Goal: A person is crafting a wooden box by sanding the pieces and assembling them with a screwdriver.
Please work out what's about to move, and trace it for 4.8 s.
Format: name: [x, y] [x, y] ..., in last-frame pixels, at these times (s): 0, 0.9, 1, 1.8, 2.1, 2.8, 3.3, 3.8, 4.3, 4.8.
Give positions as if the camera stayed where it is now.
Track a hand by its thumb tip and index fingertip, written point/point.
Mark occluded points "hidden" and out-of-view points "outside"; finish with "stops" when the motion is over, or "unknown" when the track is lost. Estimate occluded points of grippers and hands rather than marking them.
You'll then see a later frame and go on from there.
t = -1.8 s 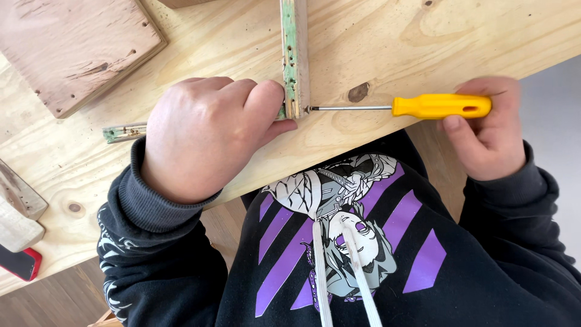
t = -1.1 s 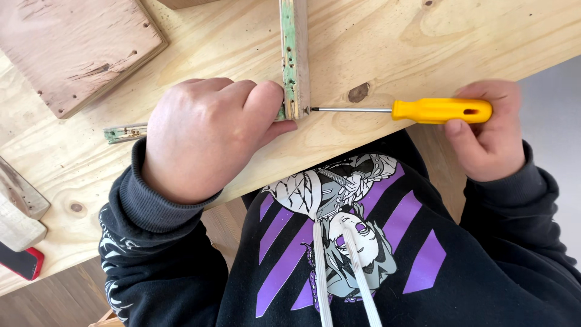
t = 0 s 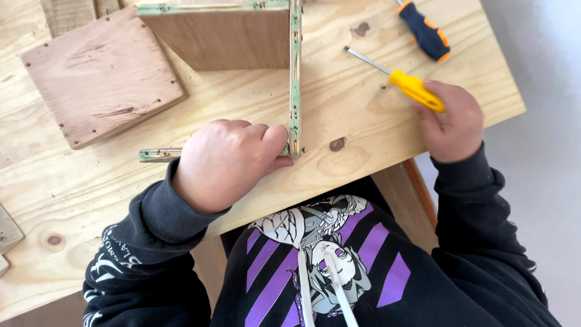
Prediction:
yellow-handled screwdriver: [406, 84] [386, 69] [386, 69] [386, 69] [386, 69] [386, 69] [386, 69] [384, 72] [418, 170] [399, 168]
small metal screw: hidden hidden hidden [322, 147] [315, 148] stops
left hand: [292, 159]/[261, 149] [291, 168]/[273, 153] [288, 168]/[272, 152] [300, 155]/[264, 148] [300, 158]/[264, 147] [303, 155]/[267, 146] [303, 157]/[265, 148] [296, 158]/[265, 150] [295, 157]/[257, 154] [299, 154]/[258, 150]

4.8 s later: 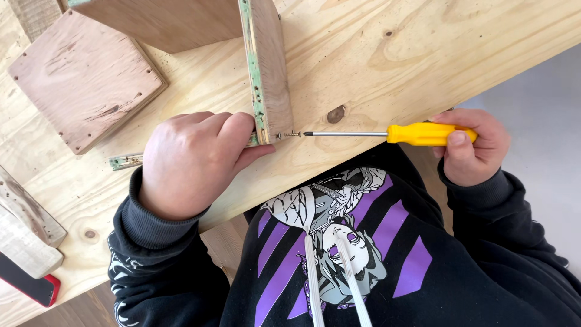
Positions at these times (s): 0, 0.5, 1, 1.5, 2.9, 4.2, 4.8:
yellow-handled screwdriver: [410, 134] [408, 120] [412, 123] [413, 115] [413, 117] [407, 122] [410, 132]
small metal screw: [292, 134] [292, 134] [291, 135] [288, 136] [294, 134] [281, 140] [286, 137]
left hand: [275, 143]/[225, 146] [277, 144]/[231, 142] [274, 141]/[231, 143] [276, 143]/[233, 141] stops
right hand: [457, 129]/[441, 119] [449, 117]/[444, 97] [451, 124]/[444, 107] [447, 118]/[463, 93] [425, 130]/[444, 89] [441, 126]/[451, 101] [446, 139]/[446, 117]

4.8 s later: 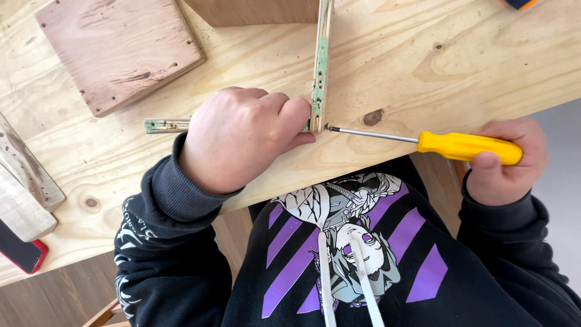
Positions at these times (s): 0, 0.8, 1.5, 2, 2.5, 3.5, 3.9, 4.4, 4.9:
yellow-handled screwdriver: [443, 144] [435, 137] [438, 137] [436, 138] [436, 134] [438, 135] [437, 132] [442, 142] [435, 136]
right hand: [486, 155]/[483, 135] [482, 145]/[473, 132] [481, 144]/[481, 126] [466, 150]/[483, 124] [477, 148]/[491, 117] [465, 150]/[482, 126] [481, 150]/[476, 129] [464, 162]/[483, 131] [466, 153]/[492, 123]

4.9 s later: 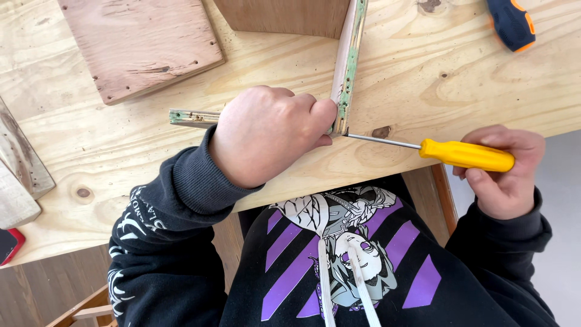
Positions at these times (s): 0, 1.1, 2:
yellow-handled screwdriver: [443, 152] [459, 145] [446, 136]
right hand: [472, 169]/[497, 143] [510, 160]/[511, 135] [488, 134]/[475, 130]

